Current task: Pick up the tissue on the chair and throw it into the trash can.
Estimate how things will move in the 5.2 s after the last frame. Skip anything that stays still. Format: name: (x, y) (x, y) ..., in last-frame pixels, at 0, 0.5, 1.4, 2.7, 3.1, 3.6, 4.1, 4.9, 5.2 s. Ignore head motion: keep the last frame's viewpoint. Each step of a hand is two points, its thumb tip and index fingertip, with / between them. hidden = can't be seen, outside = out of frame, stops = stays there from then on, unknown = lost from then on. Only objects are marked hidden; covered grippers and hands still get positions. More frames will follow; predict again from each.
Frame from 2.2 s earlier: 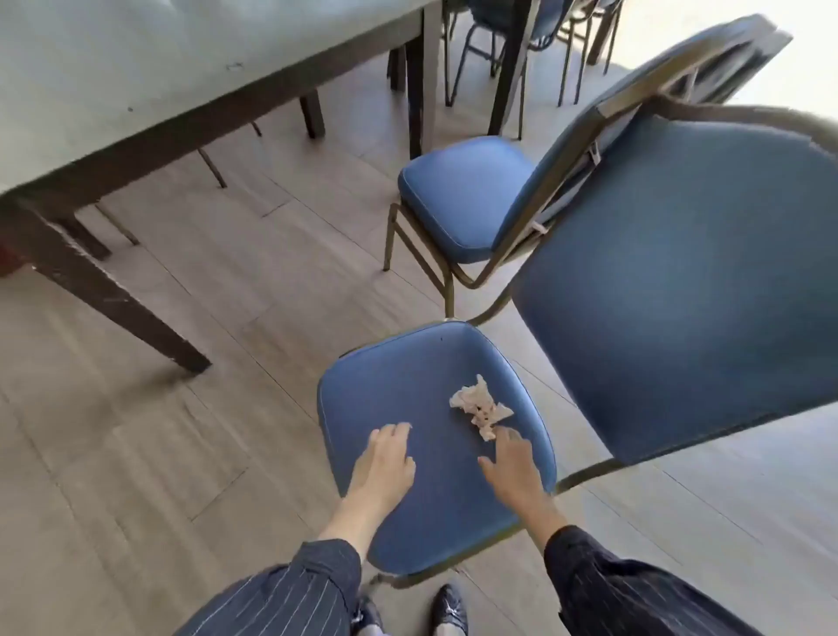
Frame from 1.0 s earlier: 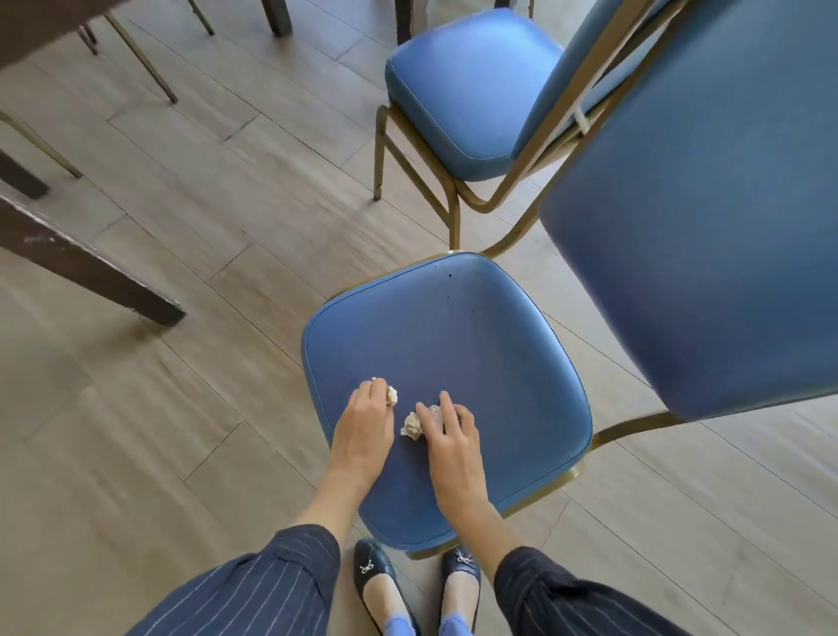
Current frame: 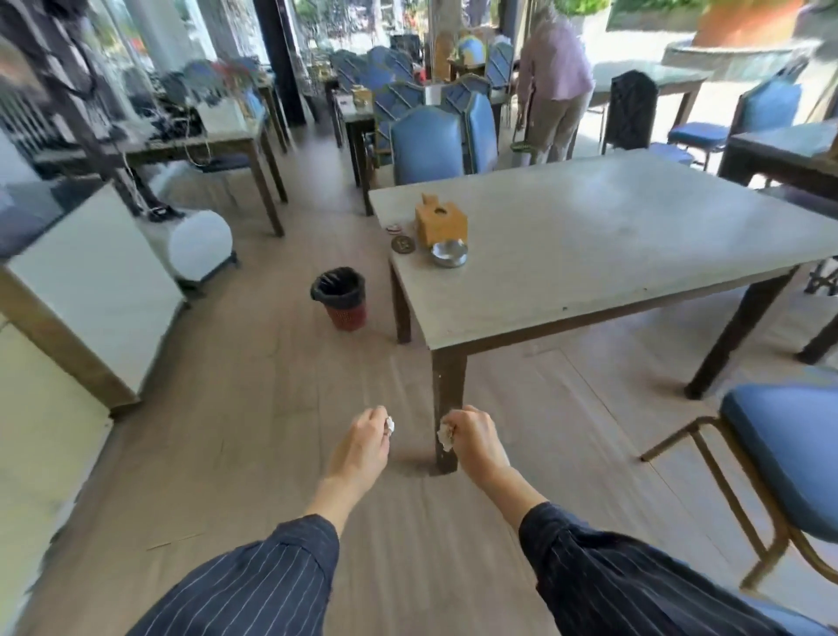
crumpled beige tissue: (445, 435) (327, 302) (308, 195) (340, 246) hidden hidden hidden hidden hidden
bunch of white tissues: hidden hidden hidden (452, 242) (452, 242) (451, 238) (442, 236) (391, 229) (352, 249)
left hand: (381, 430)/(383, 428) (288, 309)/(291, 307) (294, 199)/(297, 199) (347, 239)/(354, 239) (402, 203)/(411, 203) (434, 232)/(440, 233) (445, 222)/(458, 218) (388, 223)/(389, 226) (349, 244)/(350, 248)
right hand: (463, 435)/(448, 437) (344, 302)/(331, 306) (317, 199)/(313, 202) (362, 243)/(367, 245) (416, 210)/(421, 211) (440, 236)/(451, 234) (436, 231)/(440, 232) (387, 232)/(390, 230) (350, 252)/(352, 251)

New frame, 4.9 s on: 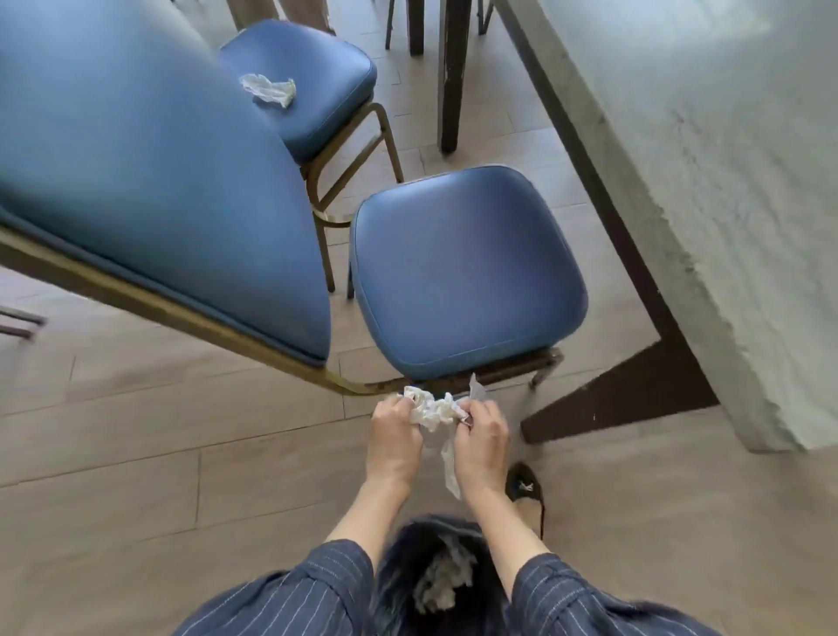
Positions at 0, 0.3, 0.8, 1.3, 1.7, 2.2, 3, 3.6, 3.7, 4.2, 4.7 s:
bunch of white tissues: (437, 412) (440, 575) (443, 607) hidden hidden hidden hidden hidden hidden hidden hidden
single white tissue: (268, 89) (268, 89) (268, 89) (268, 89) (268, 89) (268, 89) (268, 89) (267, 90) (265, 76) outside outside
left hand: (404, 423)/(418, 419) (407, 591)/(425, 582) (408, 634)/(418, 596) (194, 496)/(217, 459) outside/(30, 306) outside outside (221, 67)/(237, 75) (219, 57)/(237, 67) outside (154, 44)/(209, 127)
right hand: (468, 425)/(454, 415) (469, 580)/(455, 573) (458, 635)/(459, 612) (216, 489)/(224, 471) (95, 295)/(124, 286) outside outside (268, 115)/(268, 103) (280, 93)/(277, 90) outside outside

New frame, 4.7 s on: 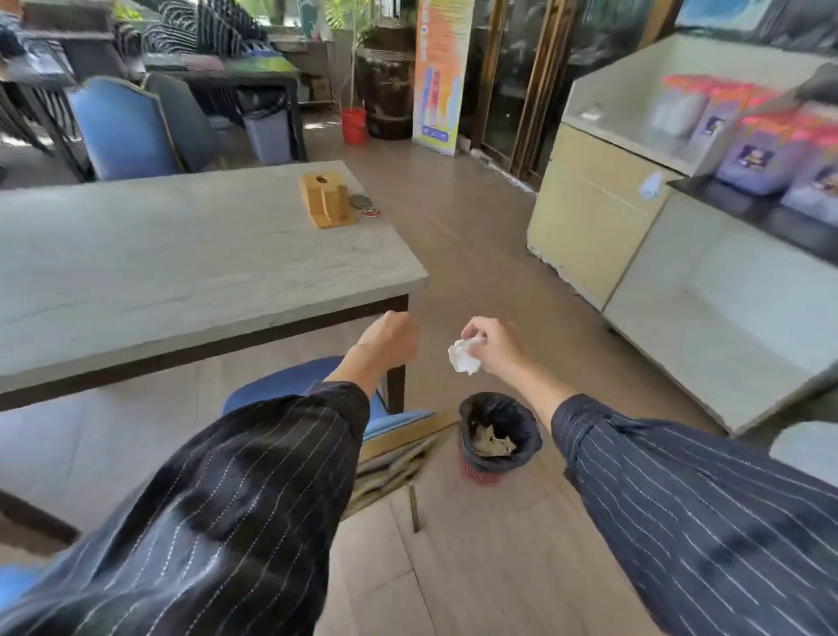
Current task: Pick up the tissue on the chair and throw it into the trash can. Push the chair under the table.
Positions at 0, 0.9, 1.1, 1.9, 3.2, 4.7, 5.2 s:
single white tissue: (465, 355) (510, 418) (501, 430) hidden hidden hidden hidden
blue chair with gold frame: (367, 433) (367, 433) (367, 433) (367, 433) (322, 478) (286, 426) (292, 392)
left hand: (404, 337)/(409, 344) (496, 431)/(498, 430) (493, 455)/(493, 447) (474, 425)/(469, 424) (256, 464)/(275, 471) (192, 390)/(199, 407) (188, 341)/(198, 360)
right hand: (479, 347)/(463, 346) (518, 409)/(513, 411) (507, 421)/(504, 424) (488, 409)/(485, 407) (386, 416)/(380, 434) (348, 353)/(347, 378) (340, 321)/(333, 339)

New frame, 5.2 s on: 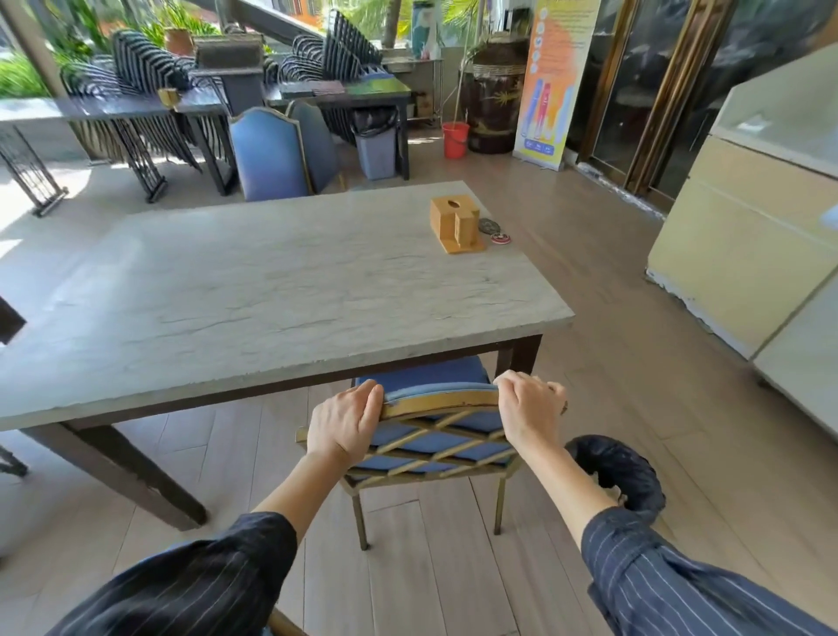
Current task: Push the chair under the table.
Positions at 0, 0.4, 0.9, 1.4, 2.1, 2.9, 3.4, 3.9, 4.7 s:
blue chair with gold frame: (429, 430) (439, 395) (435, 365) (432, 367) (444, 373) stops
blue chair with gold frame: (126, 596) (126, 596) (126, 596) (126, 596) (126, 596) outside outside outside outside
left hand: (375, 389)/(373, 404) (392, 346)/(389, 362) (384, 314)/(384, 335) (388, 313)/(382, 334) (226, 599)/(220, 616) unknown
right hand: (514, 376)/(499, 392) (509, 323)/(498, 346) (495, 294)/(487, 312) (478, 290)/(481, 312) (321, 499)/(317, 460) outside outside outside outside

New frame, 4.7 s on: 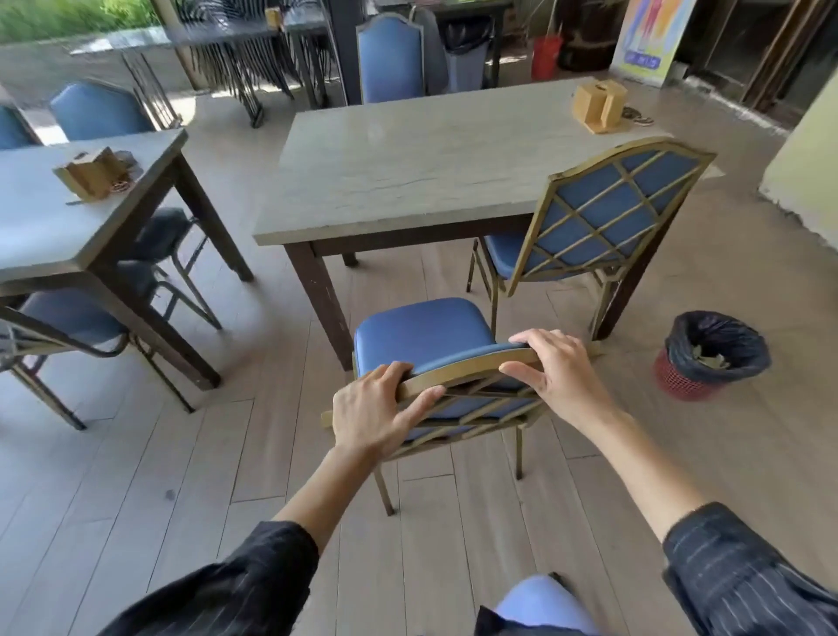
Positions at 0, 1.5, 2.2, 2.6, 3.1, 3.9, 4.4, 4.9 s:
blue chair with gold frame: (443, 393) (412, 241) (414, 216) (408, 221) (425, 208) stops
left hand: (438, 386)/(415, 367) (374, 195)/(375, 214) (369, 173)/(370, 189) (366, 171)/(367, 189) (257, 195)/(257, 209) (202, 146)/(209, 155) (219, 99)/(225, 106) (269, 58)/(274, 64)
right hand: (502, 358)/(512, 341) (449, 178)/(444, 195) (437, 155)/(440, 174) (440, 157)/(441, 179) (294, 191)/(297, 200) (229, 140)/(236, 142) (240, 98)/(244, 103) (292, 66)/(295, 70)

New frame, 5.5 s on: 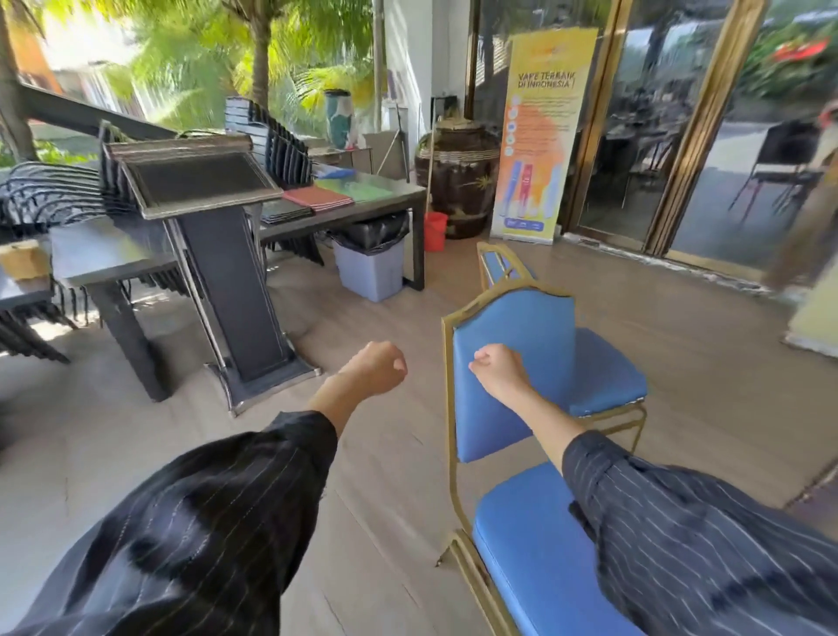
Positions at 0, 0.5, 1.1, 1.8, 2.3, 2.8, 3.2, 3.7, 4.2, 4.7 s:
blue chair with gold frame: (530, 439) (520, 411) (542, 466) (555, 451) (566, 468) (612, 512) (636, 520) (675, 550) (741, 602) outside
left hand: (392, 367)/(401, 374) (449, 273)/(451, 282) (533, 291)/(547, 300) (544, 287)/(540, 302) (553, 294)/(552, 312) (570, 310)/(602, 340) (596, 305)/(633, 345) (644, 332)/(678, 364) (726, 372)/(758, 396) (811, 400)/outside
right hand: (479, 365)/(486, 366) (469, 292)/(481, 313) (477, 309)/(509, 317) (492, 278)/(491, 310) (505, 292)/(510, 332) (553, 326)/(565, 378) (585, 339)/(603, 378) (630, 349)/(653, 395) (712, 377)/(736, 433) (807, 412)/outside

